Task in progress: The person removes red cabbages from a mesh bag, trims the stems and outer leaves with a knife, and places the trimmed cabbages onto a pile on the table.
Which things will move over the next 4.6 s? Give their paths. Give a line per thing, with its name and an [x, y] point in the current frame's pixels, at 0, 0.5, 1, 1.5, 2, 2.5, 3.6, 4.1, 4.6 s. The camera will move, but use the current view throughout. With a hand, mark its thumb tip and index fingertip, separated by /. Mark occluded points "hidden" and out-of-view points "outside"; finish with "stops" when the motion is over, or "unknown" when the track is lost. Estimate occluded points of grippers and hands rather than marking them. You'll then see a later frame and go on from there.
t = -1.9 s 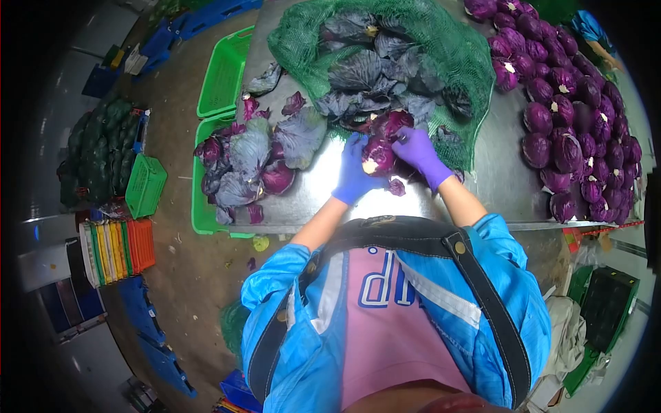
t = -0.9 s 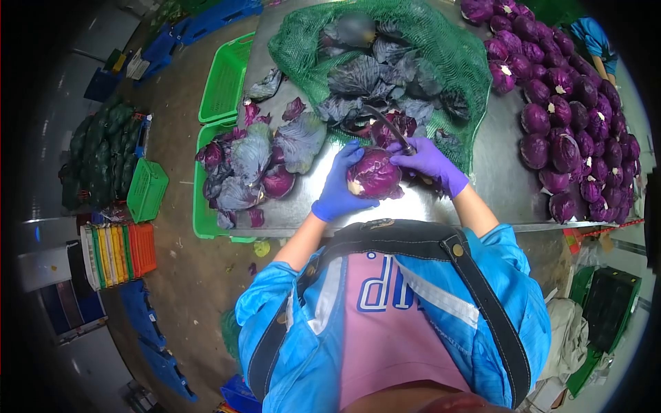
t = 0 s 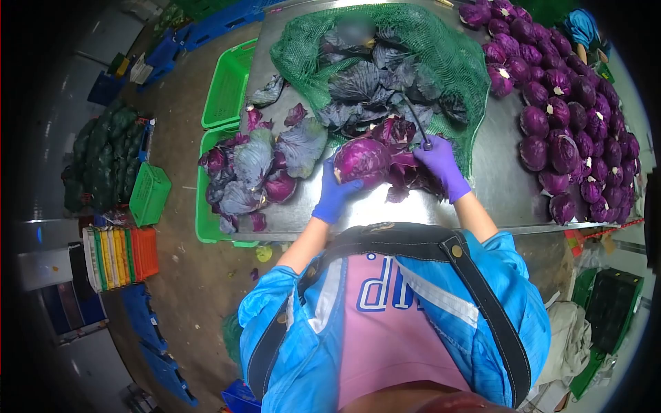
red cabbage: [362, 163] [365, 163] [373, 170] [366, 163] [350, 175] [365, 200] [471, 139] [565, 113] [500, 117]
curved knife with wooden handle: [418, 125] [387, 147] [418, 143] [432, 126] [425, 133] [455, 119] [469, 180] [572, 140] [518, 111]
heap of loose cabbage leaves: [258, 165] [258, 165] [258, 165] [258, 165] [258, 165] [258, 165] [258, 165] [258, 165] [272, 164]
purple cabbage leaf: hidden hidden [388, 157] [403, 158] [392, 159] [396, 159] [405, 163] stops
left hand: [365, 184]/[341, 149] [362, 181]/[349, 150] [366, 173]/[355, 153] [346, 155]/[367, 148] [358, 183]/[362, 155] [326, 172]/[374, 162] [358, 135]/[368, 111] [343, 145]/[356, 130] [380, 162]/[385, 149]
right hand: [415, 152]/[417, 145] [390, 177]/[390, 163] [407, 171]/[409, 164] [422, 159]/[420, 136] [407, 163]/[397, 151] [433, 153]/[424, 144] [502, 156]/[483, 135] [576, 127]/[571, 118] [504, 113]/[508, 108]

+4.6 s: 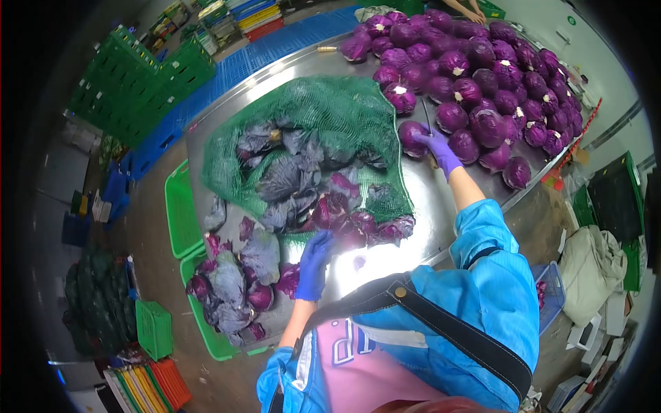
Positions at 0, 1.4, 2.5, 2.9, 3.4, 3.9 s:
red cabbage: hidden [299, 107] [299, 122] [284, 166] [293, 260] [312, 256]
curved knife with wooden handle: [428, 122] [326, 69] [313, 88] [315, 115] [317, 150] [320, 185]
heap of loose cabbage leaves: [246, 279] [213, 301] stops
left hand: [323, 248]/[324, 233] [291, 216]/[281, 198] [287, 120]/[268, 116] [268, 169]/[263, 164] [313, 269]/[276, 254] [329, 266]/[289, 252]
right hand: [416, 133]/[418, 123] [314, 87]/[324, 72] [302, 106]/[321, 88] [292, 181]/[297, 137] [316, 261]/[300, 230] [322, 198]/[327, 185]

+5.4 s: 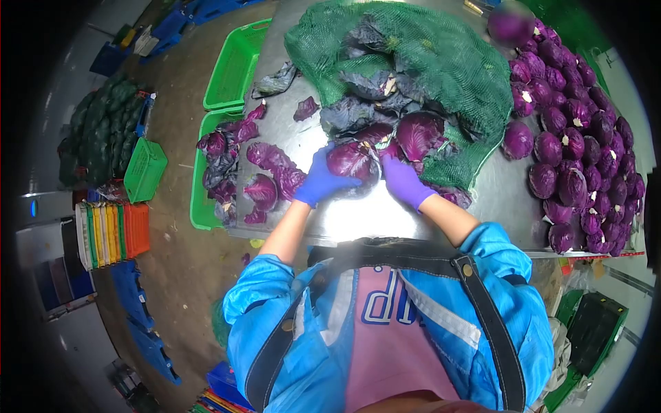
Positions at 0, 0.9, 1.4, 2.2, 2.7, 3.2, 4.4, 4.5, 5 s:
red cabbage: [350, 163] [336, 193] [337, 184] [347, 196] [343, 198] [365, 180] [355, 175] [357, 175] [365, 169]
curved knife with wooden handle: hidden hidden hidden hidden [386, 157] [387, 143] [379, 151] [377, 161] [389, 147]
left hand: [359, 183]/[331, 144] [349, 213]/[321, 188] [339, 192]/[316, 177] [361, 210]/[316, 186] [356, 214]/[312, 189] [379, 208]/[348, 160] [369, 197]/[328, 166] [372, 199]/[330, 168] [374, 195]/[339, 159]
right hand: [389, 172]/[386, 164] [376, 174]/[361, 156] [360, 179]/[356, 157] [368, 194]/[368, 167] [381, 176]/[385, 164] [381, 165]/[384, 152] [374, 174]/[391, 141] [373, 181]/[387, 148] [388, 178]/[394, 153]

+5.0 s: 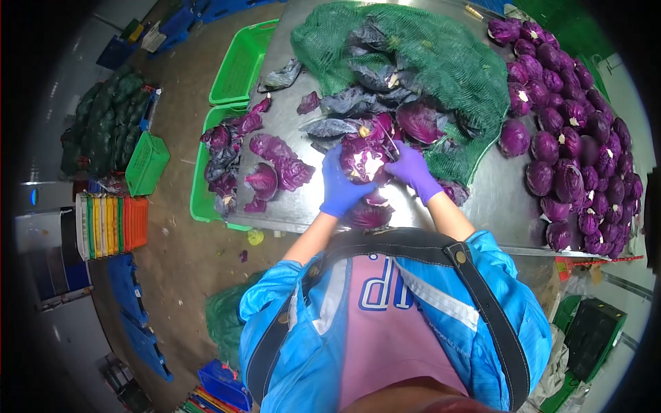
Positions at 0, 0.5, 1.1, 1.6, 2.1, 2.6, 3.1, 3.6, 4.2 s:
red cabbage: [365, 159] [351, 164] [375, 158] [371, 169] [376, 162] [379, 158] stops
curved knife with wooden handle: [388, 138] [404, 127] [383, 139] [411, 127] [398, 129] [395, 136] [402, 131] [417, 127] [397, 127]
left hand: [373, 183]/[339, 147] [340, 180]/[325, 147] [385, 181]/[359, 135] [374, 189]/[355, 143] [366, 166]/[349, 132] [395, 179]/[359, 137] [393, 177]/[363, 133] [390, 181]/[363, 133] [391, 183]/[360, 136]
right hand: [386, 167]/[392, 144] [399, 155]/[403, 137] [392, 158]/[395, 146] [414, 134]/[417, 128] [395, 142]/[397, 136] [401, 155]/[405, 143] [405, 148]/[414, 131] [421, 144]/[422, 128] [403, 142]/[409, 121]

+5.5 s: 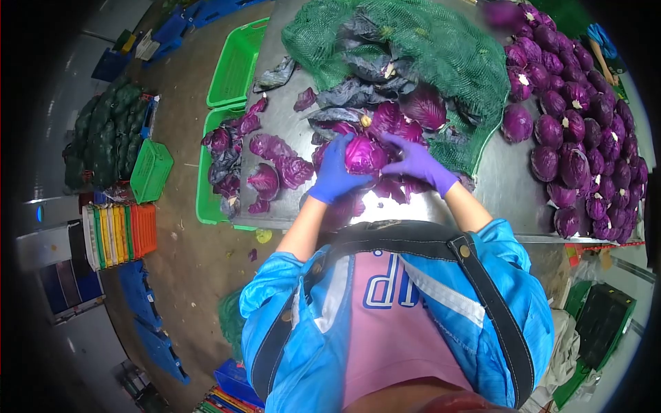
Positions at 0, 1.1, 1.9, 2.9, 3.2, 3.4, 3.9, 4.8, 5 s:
red cabbage: [364, 156] [343, 168] [339, 148] [358, 155] [355, 153] [343, 148] [349, 146] [381, 164] [371, 156]
curved knife with wooden handle: hidden hidden [410, 126] [388, 131] [412, 125] [411, 130] [410, 142] [411, 156] [409, 157]
left hand: [371, 179]/[349, 134] [350, 186]/[326, 145] [320, 157]/[327, 142] [328, 160]/[338, 142] [324, 154]/[344, 138] [313, 151]/[339, 133] [323, 150]/[333, 133] [377, 198]/[358, 124] [359, 178]/[348, 134]
right hand: [386, 167]/[387, 138] [391, 161]/[391, 145] [384, 160]/[376, 132] [384, 165]/[388, 137] [392, 171]/[397, 157] [386, 164]/[388, 147] [390, 154]/[392, 151] [413, 138]/[385, 147] [410, 141]/[396, 156]

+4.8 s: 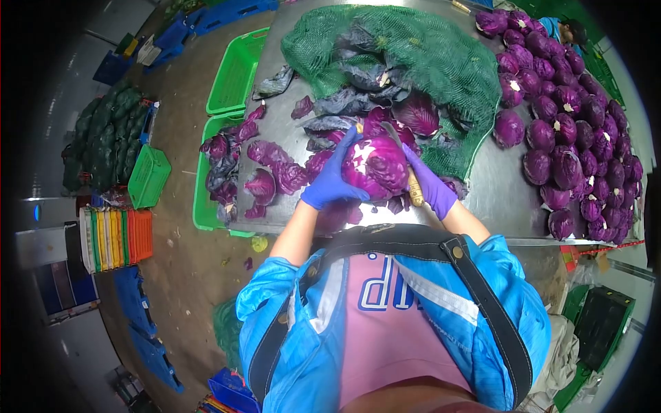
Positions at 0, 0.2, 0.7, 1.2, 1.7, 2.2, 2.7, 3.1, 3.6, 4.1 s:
red cabbage: [375, 167] [365, 160] [369, 156] [371, 152] [372, 151] [369, 147] [374, 144] [346, 179] [355, 172] [358, 156]
curved knife with wooden handle: [404, 160] [402, 161] [391, 150] [376, 165] [377, 152] [378, 145] [398, 125] [423, 125] [373, 139] hidden
left hand: [371, 199]/[352, 128] [353, 180]/[343, 139] [375, 179]/[349, 135] [383, 177]/[348, 130] [383, 174]/[351, 131] [389, 166]/[349, 130] [388, 170]/[350, 136] [365, 207]/[326, 162] [365, 199]/[333, 154] [359, 181]/[327, 148]
right hand: [406, 143]/[379, 152] [403, 146]/[389, 161] [398, 163]/[398, 145] [390, 181]/[394, 154] [392, 169]/[395, 145] [391, 156]/[393, 139] [403, 140]/[405, 132] [421, 134]/[426, 126] [373, 157]/[371, 155] [423, 151]/[423, 153]

